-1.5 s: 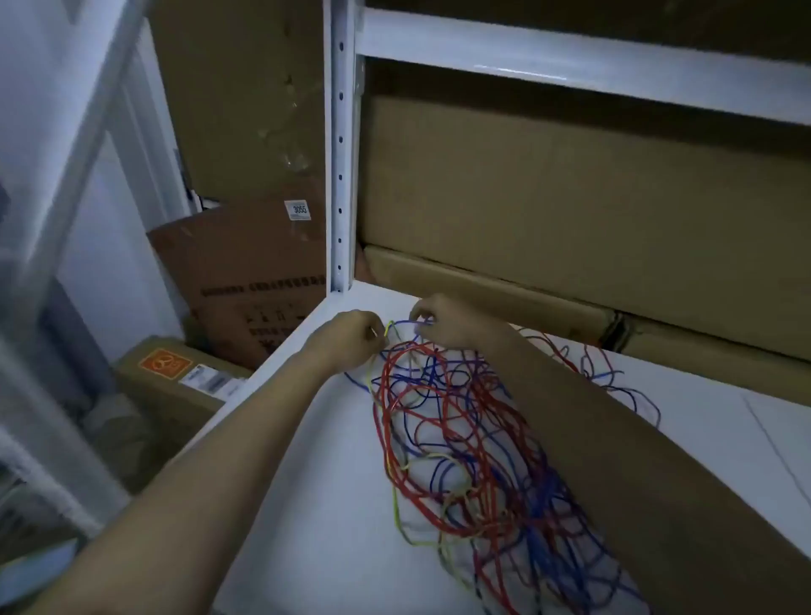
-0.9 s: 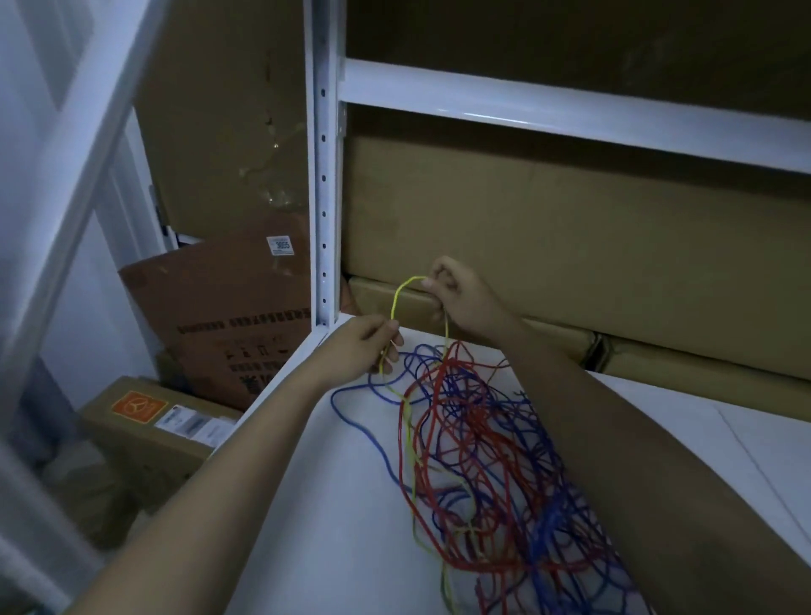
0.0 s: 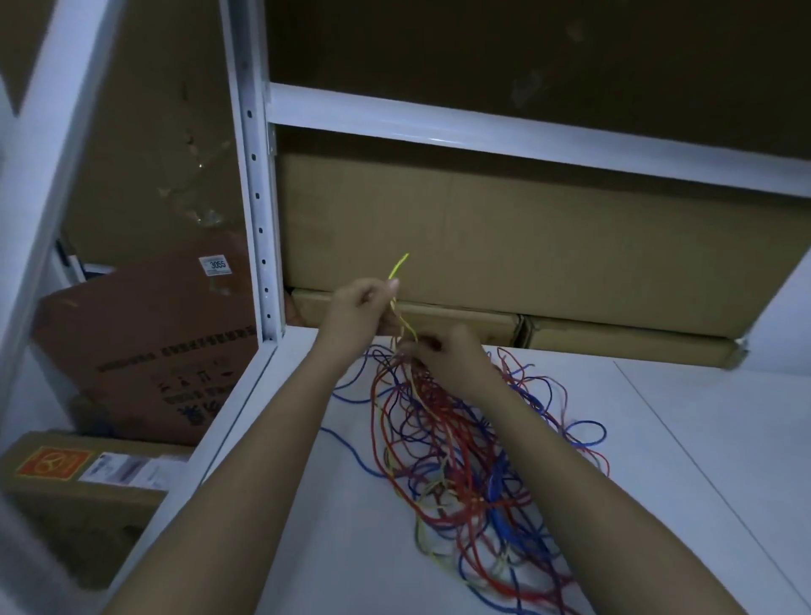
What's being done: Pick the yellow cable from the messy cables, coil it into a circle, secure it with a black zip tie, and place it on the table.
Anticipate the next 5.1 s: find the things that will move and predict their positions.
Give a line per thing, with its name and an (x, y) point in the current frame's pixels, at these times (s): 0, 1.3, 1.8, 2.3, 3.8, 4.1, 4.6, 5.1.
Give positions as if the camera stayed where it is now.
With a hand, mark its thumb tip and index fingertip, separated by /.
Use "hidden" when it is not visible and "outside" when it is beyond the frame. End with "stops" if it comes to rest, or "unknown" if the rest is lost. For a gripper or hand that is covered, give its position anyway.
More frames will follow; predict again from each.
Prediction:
yellow cable: (413, 368) (499, 324) (507, 296) (513, 299) (480, 310) (473, 318) (466, 271) (447, 341)
left hand: (392, 279)/(399, 299) (504, 244)/(503, 263) (498, 280)/(514, 286) (516, 306)/(498, 327) (493, 214)/(498, 239) (487, 298)/(453, 329) (397, 208)/(419, 215) (416, 239)/(443, 237)
right hand: (405, 345)/(406, 357) (506, 295)/(503, 297) (514, 286)/(492, 284) (516, 283)/(514, 284) (499, 277)/(483, 260) (468, 280)/(459, 283) (468, 286)/(442, 303) (487, 364)/(462, 359)

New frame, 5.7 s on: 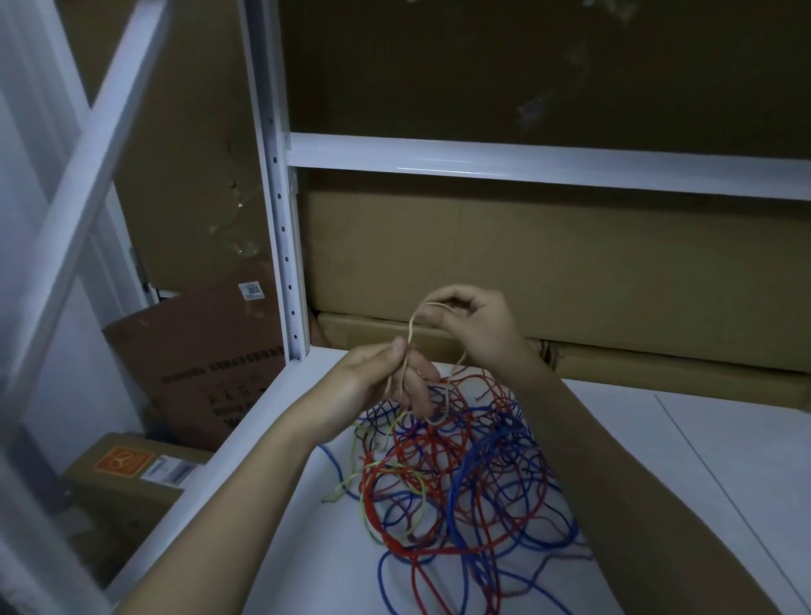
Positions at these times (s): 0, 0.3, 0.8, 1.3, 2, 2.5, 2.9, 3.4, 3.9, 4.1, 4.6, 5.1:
yellow cable: (408, 355) (401, 331) (395, 303) (375, 365) (383, 336) (340, 341) (380, 370) (396, 364) (348, 347) (365, 362) (361, 307) (279, 319)
left hand: (407, 340)/(435, 379) (358, 304)/(374, 325) (331, 256)/(353, 263) (331, 276)/(355, 277) (367, 308)/(391, 340) (320, 280)/(350, 300) (385, 335)/(377, 360) (369, 337)/(401, 382) (365, 342)/(352, 358) (390, 370)/(359, 389) (349, 286)/(367, 310) (258, 271)/(285, 275)
right hand: (418, 311)/(418, 308) (407, 335)/(385, 338) (423, 328)/(426, 337) (396, 380)/(388, 378) (399, 322)/(403, 357) (379, 386)/(363, 387) (420, 380)/(405, 378) (409, 369)/(390, 383) (371, 405)/(357, 393) (396, 375)/(390, 379) (371, 370)/(376, 345) (334, 382)/(325, 401)

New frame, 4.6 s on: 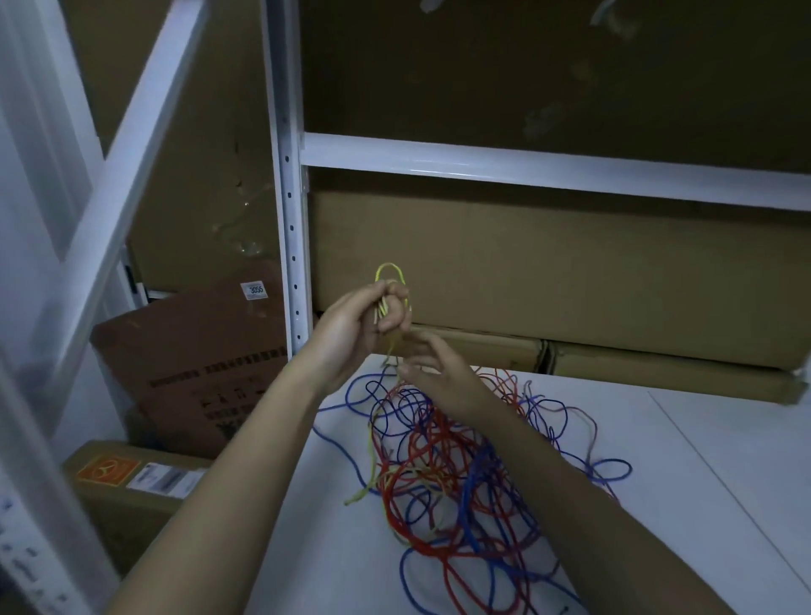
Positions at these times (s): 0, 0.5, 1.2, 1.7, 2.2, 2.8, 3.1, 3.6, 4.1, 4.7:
yellow cable: (390, 302) (311, 313) (359, 328) (379, 274) (455, 180) (405, 261) (425, 316) (416, 317) (370, 301) (386, 359)
left hand: (384, 280)/(404, 304) (294, 264)/(318, 269) (342, 301)/(354, 346) (344, 264)/(370, 297) (422, 171)/(447, 210) (426, 257)/(437, 269) (442, 313)/(433, 350) (396, 284)/(421, 326) (393, 294)/(401, 308) (409, 371)/(385, 377)
right hand: (397, 365)/(399, 341) (362, 376)/(353, 396) (372, 321)/(372, 325) (416, 259)/(408, 257) (487, 202)/(477, 205) (443, 333)/(443, 341) (468, 316)/(463, 319) (435, 326)/(418, 342) (386, 379)/(378, 374) (426, 377)/(422, 373)

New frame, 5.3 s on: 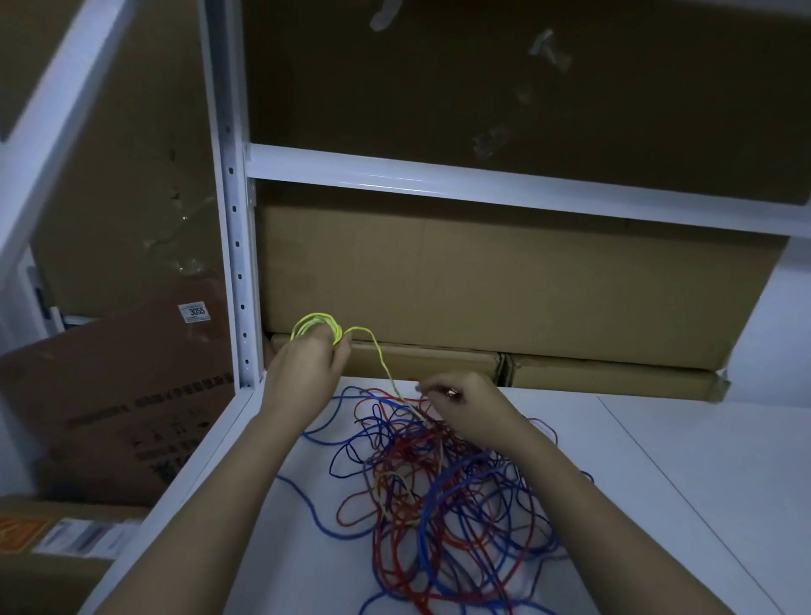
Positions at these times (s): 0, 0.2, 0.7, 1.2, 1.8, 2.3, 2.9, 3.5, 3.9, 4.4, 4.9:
yellow cable: (324, 331) (332, 323) (374, 282) (387, 319) (361, 345) (384, 377) (372, 320) (335, 340) (353, 357) (352, 345) (363, 302)
left hand: (347, 333)/(326, 357) (352, 322)/(331, 349) (388, 286)/(379, 316) (375, 287)/(389, 321) (391, 356)/(371, 372) (370, 345)/(375, 393) (349, 307)/(372, 346) (314, 313)/(347, 327) (389, 373)/(361, 393) (362, 339)/(347, 370) (360, 298)/(364, 335)
right hand: (426, 389)/(414, 388) (400, 387)/(401, 405) (484, 225)/(476, 217) (425, 339)/(423, 340) (417, 386)/(413, 387) (431, 378)/(423, 397) (461, 285)/(449, 283) (419, 368)/(415, 377) (407, 372)/(406, 376) (399, 402)/(393, 419) (407, 293)/(401, 303)

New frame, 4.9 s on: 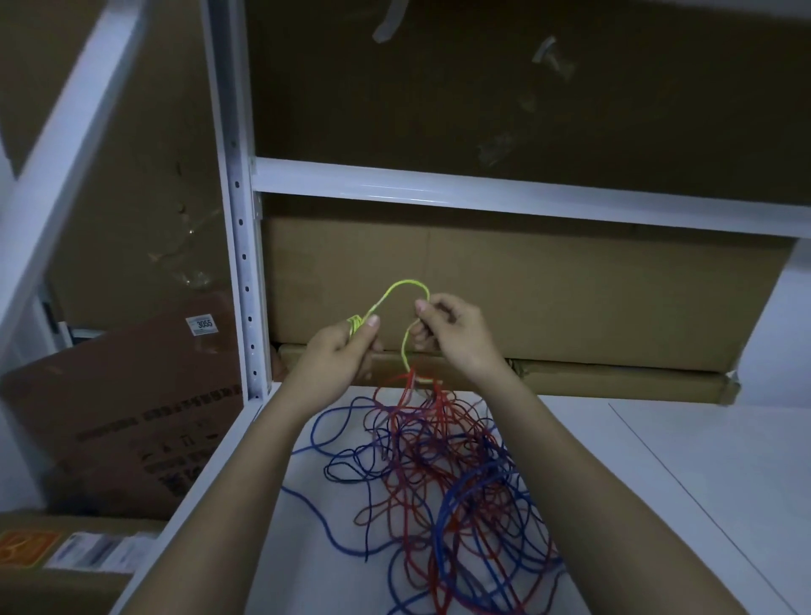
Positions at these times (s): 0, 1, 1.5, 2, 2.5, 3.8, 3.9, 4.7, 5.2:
yellow cable: (374, 317) (335, 416) (332, 403) (372, 403) (344, 357) (414, 416) (407, 420) (408, 412) (421, 416)
left hand: (371, 313)/(376, 350) (334, 405)/(328, 457) (356, 399)/(336, 432) (375, 386)/(378, 443) (366, 361)/(376, 386) (406, 366)/(414, 442) (401, 366)/(405, 444) (389, 352)/(404, 425) (406, 366)/(421, 408)
right hand: (417, 306)/(412, 316) (427, 454)/(430, 471) (377, 393)/(391, 422) (420, 347)/(421, 338) (420, 418)/(397, 407) (434, 388)/(420, 386) (432, 402)/(410, 396) (416, 406)/(404, 394) (433, 400)/(416, 389)

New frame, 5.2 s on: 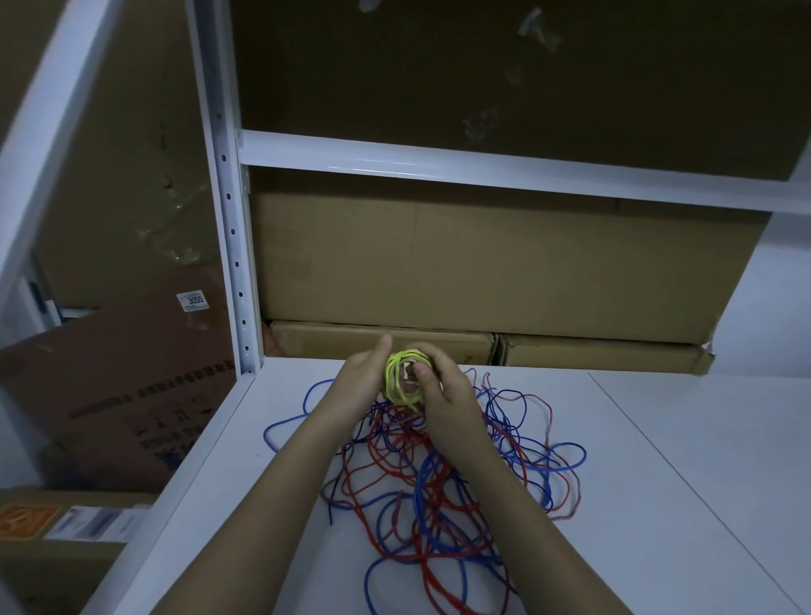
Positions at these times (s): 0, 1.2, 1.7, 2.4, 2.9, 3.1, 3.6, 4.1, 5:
yellow cable: (407, 378) (412, 377) (411, 363) (414, 360) (417, 369) (410, 370) (475, 378) (771, 479) outside
left hand: (392, 331)/(408, 372) (395, 342)/(406, 370) (383, 334)/(402, 353) (388, 328)/(407, 352) (405, 338)/(413, 362) (396, 338)/(407, 360) (471, 355)/(478, 368) (770, 440)/(741, 454) outside
right hand: (417, 361)/(401, 351) (439, 366)/(435, 368) (430, 381)/(425, 363) (425, 369)/(436, 355) (443, 336)/(436, 334) (428, 355)/(412, 338) (489, 364)/(479, 350) (793, 462)/(762, 433) outside

